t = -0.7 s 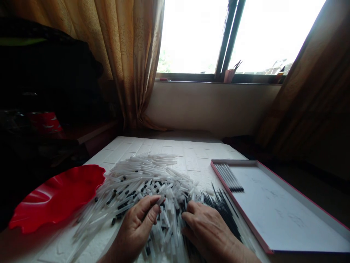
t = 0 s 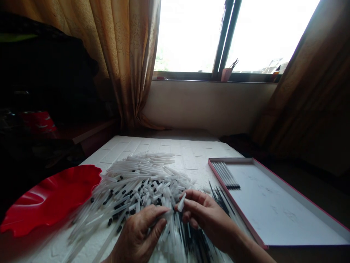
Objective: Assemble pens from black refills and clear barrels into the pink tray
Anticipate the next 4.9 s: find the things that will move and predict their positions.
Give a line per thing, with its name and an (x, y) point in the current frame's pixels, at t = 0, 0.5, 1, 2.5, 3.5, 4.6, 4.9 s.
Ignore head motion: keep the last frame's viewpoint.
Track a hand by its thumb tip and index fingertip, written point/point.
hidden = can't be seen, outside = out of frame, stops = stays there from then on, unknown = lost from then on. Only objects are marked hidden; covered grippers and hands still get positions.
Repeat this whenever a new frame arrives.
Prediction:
clear pen barrel: (162, 213) (161, 213) (162, 214) (163, 218) (162, 219) (138, 194) (134, 194)
translucent pen tip: (181, 204) (179, 201) (181, 208) (171, 216) (174, 216) (192, 193) hidden
left hand: (163, 221)/(171, 212) (161, 218)/(169, 211) (162, 221)/(170, 213) (165, 223)/(174, 219) (163, 224)/(171, 220) (140, 199)/(142, 192) (137, 193)/(140, 187)
right hand: (181, 199)/(180, 201) (180, 201)/(176, 201) (181, 210)/(177, 211) (176, 218)/(170, 221) (177, 216)/(174, 214) (194, 196)/(190, 199) (173, 219)/(164, 203)

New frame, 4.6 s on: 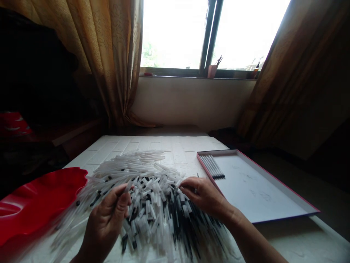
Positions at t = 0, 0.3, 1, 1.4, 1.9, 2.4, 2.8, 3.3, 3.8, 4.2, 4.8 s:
clear pen barrel: (125, 191) (120, 192) (121, 189) (119, 189) (122, 189) (146, 205) (152, 211) stops
translucent pen tip: hidden hidden hidden hidden hidden (171, 196) (162, 206) (160, 208) (160, 209) (161, 212) (160, 209)
left hand: (127, 196)/(130, 189) (124, 191)/(127, 184) (123, 186)/(128, 180) (122, 184)/(128, 180) (126, 185)/(130, 180) (147, 207)/(154, 198) (155, 214)/(159, 207) (155, 213)/(159, 208) (155, 214)/(159, 210) (157, 218)/(160, 213) (155, 214)/(158, 210)
right hand: (181, 188)/(178, 192) (162, 212)/(153, 198) (168, 222)/(159, 213) (170, 191)/(167, 195) (167, 193)/(168, 196) (171, 198)/(167, 196) (166, 207)/(161, 206) (165, 209)/(160, 208) (164, 207)/(158, 206) (163, 205)/(168, 218) (167, 208)/(164, 210)

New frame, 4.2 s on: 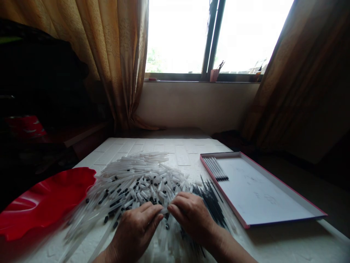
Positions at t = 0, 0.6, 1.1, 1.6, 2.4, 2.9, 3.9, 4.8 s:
clear pen barrel: (159, 213) (158, 211) (161, 215) (157, 212) (157, 211) (160, 216) (159, 213) (136, 194)
translucent pen tip: (166, 210) (165, 208) (167, 213) (165, 208) (165, 208) (167, 213) (167, 211) (126, 179)
left hand: (162, 215)/(165, 212) (160, 212)/(163, 208) (163, 218)/(166, 215) (160, 212)/(164, 210) (160, 212)/(164, 210) (163, 217)/(166, 215) (161, 213)/(165, 209) (135, 183)/(139, 189)
right hand: (168, 203)/(173, 217) (172, 207)/(169, 208) (169, 206)/(184, 223) (173, 207)/(170, 210) (172, 209)/(169, 207) (171, 208)/(180, 222) (171, 209)/(178, 221) (172, 201)/(173, 210)

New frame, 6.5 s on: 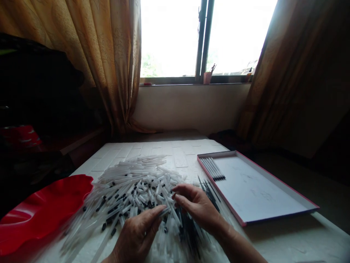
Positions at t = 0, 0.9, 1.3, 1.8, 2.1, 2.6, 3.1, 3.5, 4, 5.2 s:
clear pen barrel: (160, 213) (155, 218) (152, 219) (152, 218) (153, 215) (153, 217) (153, 219) (156, 213) (144, 210) (223, 166)
clear pen cap: (175, 195) (165, 211) (162, 213) (161, 212) (161, 209) (162, 211) (161, 214) (163, 207) (138, 187) (217, 158)
left hand: (159, 222)/(167, 209) (156, 223)/(163, 213) (155, 223)/(161, 217) (156, 222)/(161, 217) (156, 217)/(161, 213) (157, 219)/(166, 218) (158, 222)/(166, 223) (161, 216)/(164, 219) (143, 197)/(146, 199) (139, 197)/(141, 189)
right hand: (173, 195)/(172, 192) (163, 213)/(163, 213) (161, 212)/(160, 216) (159, 212)/(160, 219) (160, 207)/(161, 210) (160, 206)/(161, 211) (159, 210)/(161, 218) (161, 199)/(161, 204) (158, 223)/(159, 232) (227, 172)/(228, 169)

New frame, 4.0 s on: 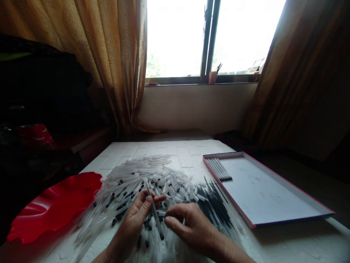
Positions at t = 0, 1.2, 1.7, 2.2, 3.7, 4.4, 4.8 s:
clear pen barrel: (154, 207) (230, 167) (228, 167) (225, 168) (229, 171) stops
clear pen cap: (147, 186) (224, 158) (222, 159) (220, 160) hidden hidden hidden
empty clear pen barrel: hidden hidden hidden hidden hidden (117, 213) (117, 231)
left hand: (152, 195)/(154, 197) (148, 195)/(149, 187) unknown
right hand: (166, 220)/(168, 229) (234, 173)/(235, 170) unknown

